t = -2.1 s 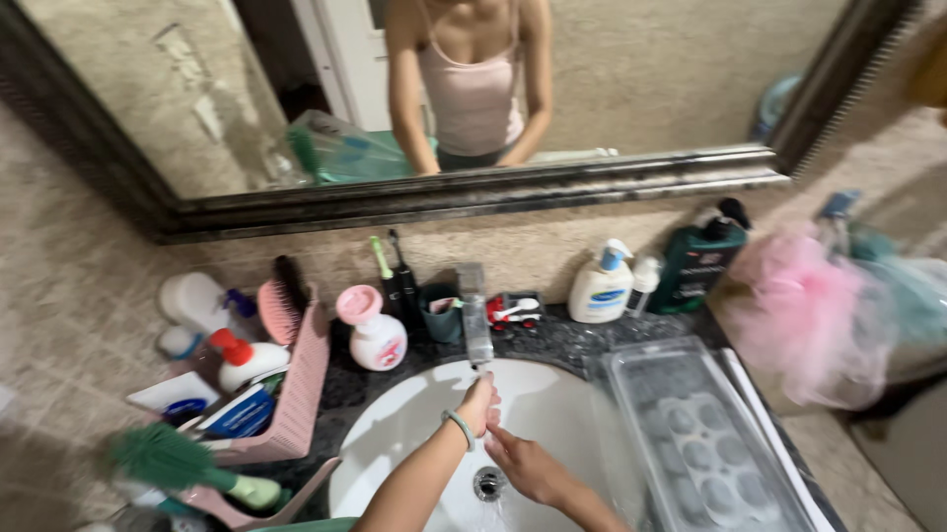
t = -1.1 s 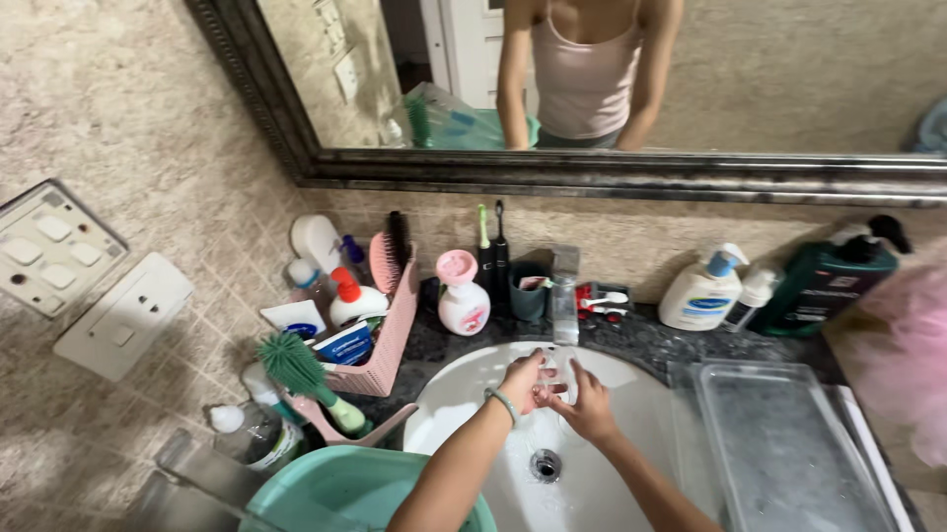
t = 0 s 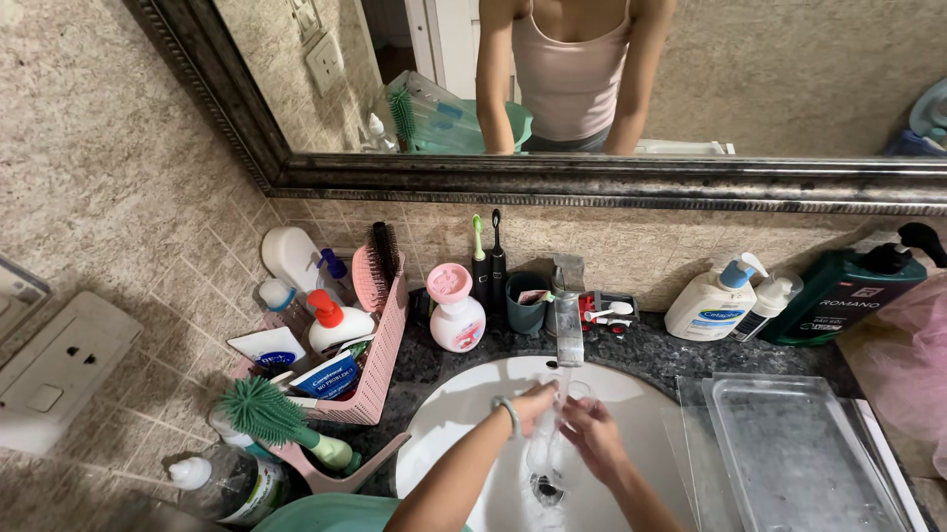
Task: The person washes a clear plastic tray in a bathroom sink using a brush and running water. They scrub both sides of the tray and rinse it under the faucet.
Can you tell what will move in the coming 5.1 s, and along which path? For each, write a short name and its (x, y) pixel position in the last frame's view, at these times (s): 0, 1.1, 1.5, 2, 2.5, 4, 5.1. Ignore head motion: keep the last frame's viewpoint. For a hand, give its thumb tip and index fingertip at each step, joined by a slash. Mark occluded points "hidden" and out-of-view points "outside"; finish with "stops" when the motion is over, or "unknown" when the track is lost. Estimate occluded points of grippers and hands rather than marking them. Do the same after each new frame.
clear plastic egg rack with round holes: (556, 429) (554, 422) (562, 424) (578, 436) (579, 407) (575, 411) (587, 415)
left hand: (559, 379)/(560, 391) (558, 375)/(555, 380) (557, 366)/(530, 363) (592, 425)/(571, 398) (574, 388)/(555, 368) (538, 381)/(561, 368) (563, 374)/(571, 384)
right hand: (571, 408)/(578, 403) (570, 397)/(573, 396) (578, 403)/(573, 400) (582, 401)/(570, 401) (589, 395)/(578, 394) (558, 377)/(549, 392) (607, 388)/(584, 395)

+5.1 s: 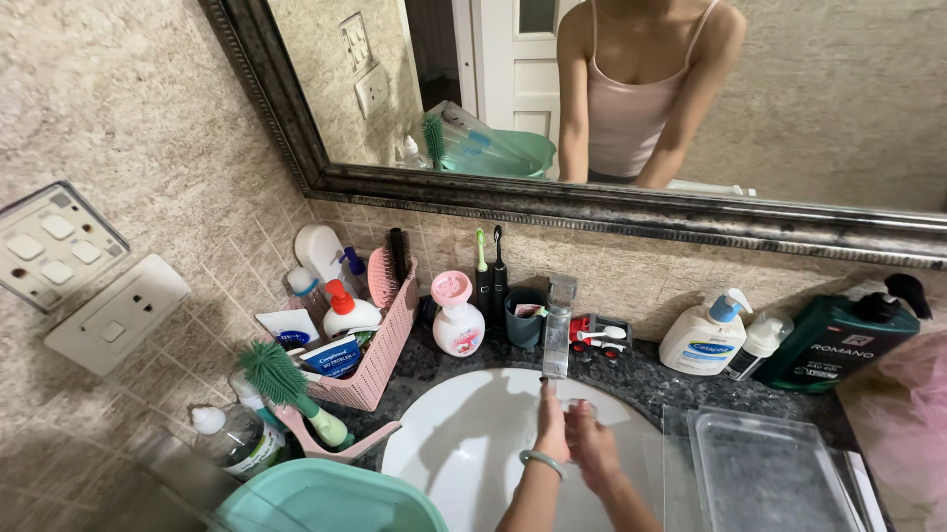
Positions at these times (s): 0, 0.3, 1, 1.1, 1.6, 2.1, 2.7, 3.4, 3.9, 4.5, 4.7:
clear plastic egg rack with round holes: (568, 429) (568, 445) (625, 402) (660, 391) (728, 417) (740, 422) (787, 449) stops
clear rectangular plastic tray: (769, 480) (769, 480) (769, 480) (769, 480) outside outside outside (564, 489) (580, 483) (575, 474) (552, 460)
left hand: (547, 384)/(556, 397) (535, 401)/(536, 414) (641, 398)/(638, 390) (666, 386)/(658, 370) (708, 390)/(706, 396) (726, 421)/(730, 416) (615, 424)/(656, 453) (468, 467)/(507, 460) (466, 480)/(519, 461) (457, 496)/(511, 472) (442, 496)/(493, 466)
right hand: (587, 402)/(567, 409) (606, 416)/(600, 419) outside/(712, 525) outside outside outside outside (567, 422)/(587, 423) (518, 482)/(509, 437) (581, 529)/(554, 492) (600, 484)/(584, 441)

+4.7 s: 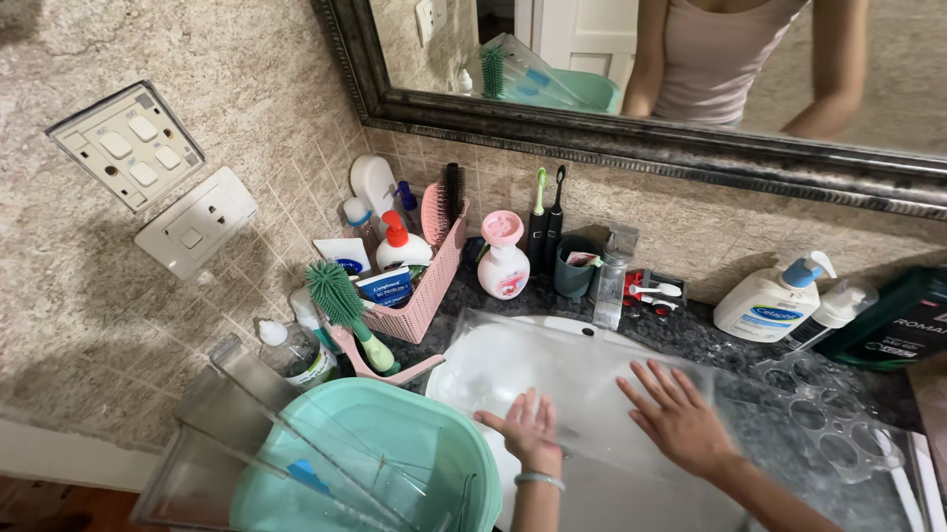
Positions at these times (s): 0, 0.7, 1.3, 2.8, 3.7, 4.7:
clear rectangular plastic tray: (584, 396) (557, 414) (537, 406) (497, 368) (532, 417) (538, 386)
white scrub brush with black bristles: hidden hidden hidden (326, 244) (582, 425) (601, 432)
left hand: (475, 415)/(524, 396) (482, 413)/(512, 409) (506, 414)/(506, 414) (521, 423)/(484, 411) (562, 373)/(542, 360) (528, 290)/(518, 280)
right hand: (633, 420)/(623, 379) (593, 428)/(622, 405) (522, 381)/(528, 376) (335, 254)/(329, 240) (608, 393)/(607, 388) (660, 422)/(626, 415)

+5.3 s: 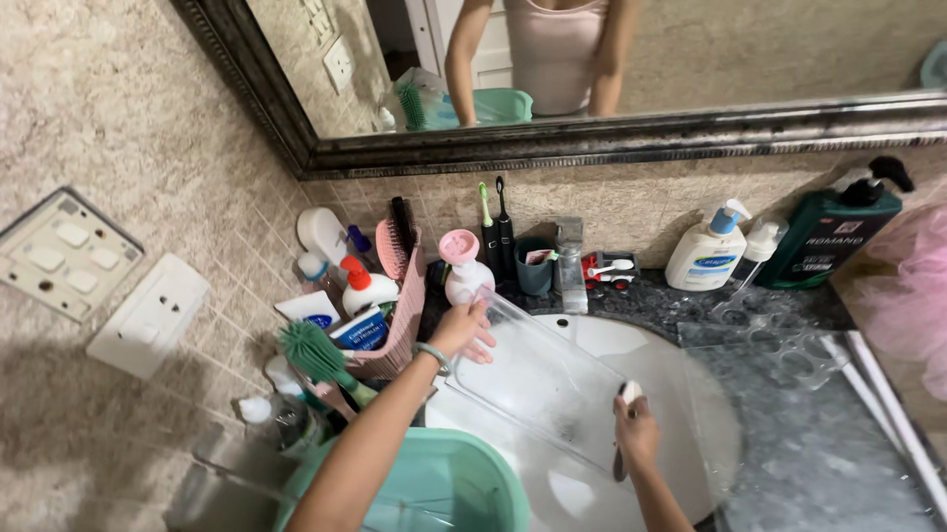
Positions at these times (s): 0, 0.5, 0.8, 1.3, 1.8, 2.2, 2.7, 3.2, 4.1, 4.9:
white scrub brush with black bristles: (626, 421) (611, 393) (521, 342) (514, 333) (615, 389) (587, 374) (601, 398) (560, 312) (511, 346) (619, 411)
left hand: (483, 300)/(486, 321) (476, 299)/(484, 323) (486, 297)/(493, 320) (480, 300)/(485, 317) (483, 289)/(489, 311) (485, 290)/(493, 309) (487, 287)/(493, 308) (498, 283)/(503, 307) (509, 296)/(508, 302) (501, 290)/(503, 297)
right hand: (612, 393)/(624, 406) (597, 379)/(616, 375) (525, 341)/(537, 333) (515, 332)/(524, 325) (602, 375)/(595, 391) (564, 369)/(569, 360) (582, 389)/(591, 380) (534, 296)/(549, 309) (522, 349)/(534, 340) (618, 399)/(622, 402)

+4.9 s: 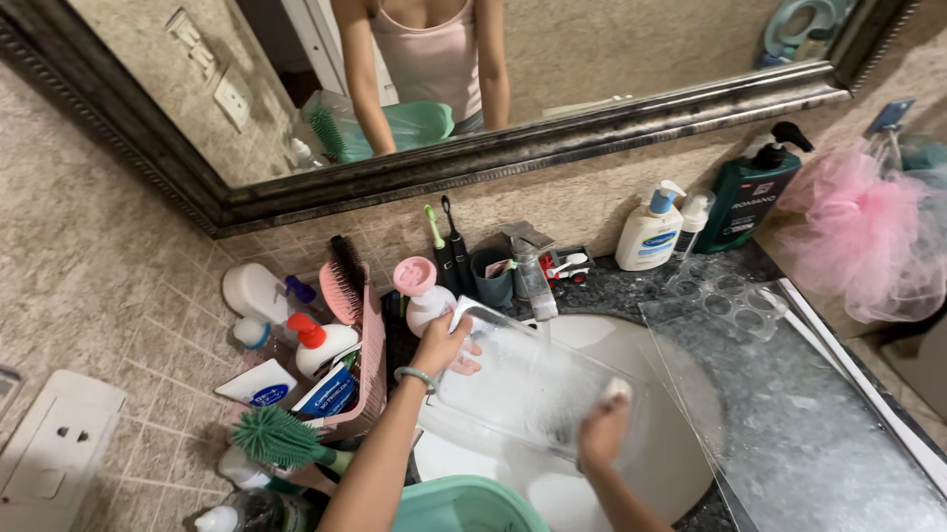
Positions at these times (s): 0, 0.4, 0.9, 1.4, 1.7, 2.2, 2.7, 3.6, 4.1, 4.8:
clear rectangular plastic tray: (536, 387) (553, 397) (546, 404) (546, 426) (547, 433) (555, 439) (647, 390) (587, 380) (636, 387) (539, 387)
white scrub brush with black bristles: (610, 409) (511, 377) (637, 403) (636, 431) (652, 448) (676, 453) (747, 340) (705, 332) (848, 461) (696, 461)
left hand: (469, 318)/(471, 323) (469, 326)/(472, 340) (470, 335)/(471, 352) (462, 338)/(461, 355) (471, 347)/(454, 366) (470, 370)/(436, 382) (536, 362)/(516, 379) (454, 344)/(468, 398) (496, 371)/(496, 385) (392, 317)/(396, 345)
right hand: (607, 398)/(610, 399) (517, 379)/(516, 363) (623, 406)/(645, 399) (623, 433)/(642, 423) (636, 451)/(650, 446) (665, 464)/(675, 451) (734, 360)/(748, 330) (692, 341)/(701, 317) (811, 477)/(796, 441) (674, 468)/(676, 459)

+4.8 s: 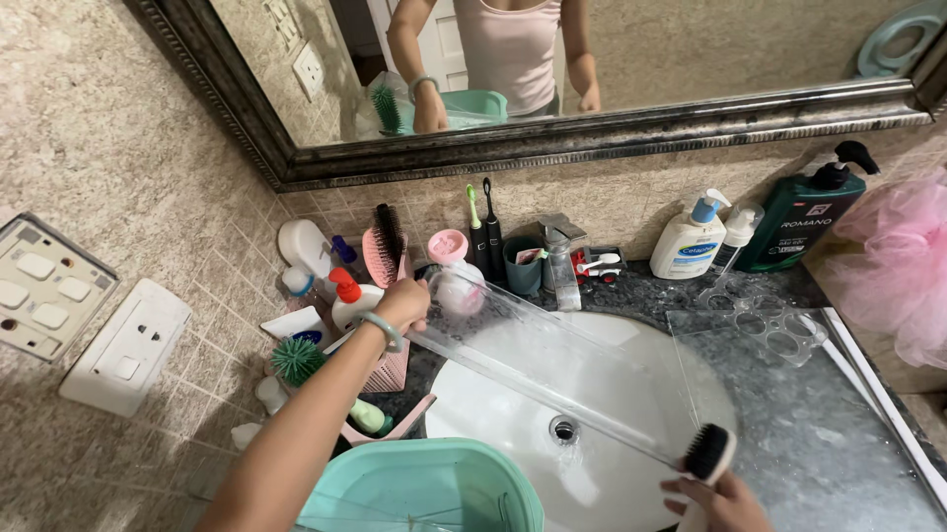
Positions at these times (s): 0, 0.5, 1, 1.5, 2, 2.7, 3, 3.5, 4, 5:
clear rectangular plastic tray: (555, 369) (507, 384) (519, 371) (525, 362) (532, 359) (553, 346) (546, 336) (536, 345) (560, 366) (529, 353)
white scrub brush with black bristles: (704, 467) (582, 365) (488, 341) (498, 317) (519, 308) (497, 352) (610, 407) (613, 398) (497, 315) (583, 345)
left hand: (425, 283)/(426, 309) (446, 308)/(447, 339) (459, 299)/(462, 329) (460, 301)/(459, 318) (464, 295)/(462, 312) (481, 274)/(478, 292) (478, 272)/(473, 288) (476, 278)/(470, 295) (478, 290)/(477, 306) (482, 276)/(476, 294)
right hand: (680, 470)/(683, 463) (577, 363)/(578, 361) (501, 349)/(513, 329) (504, 330)/(515, 312) (509, 317)/(520, 305) (505, 370)/(517, 347) (601, 393)/(602, 400) (603, 377)/(615, 378) (501, 322)/(510, 304) (583, 347)/(586, 352)

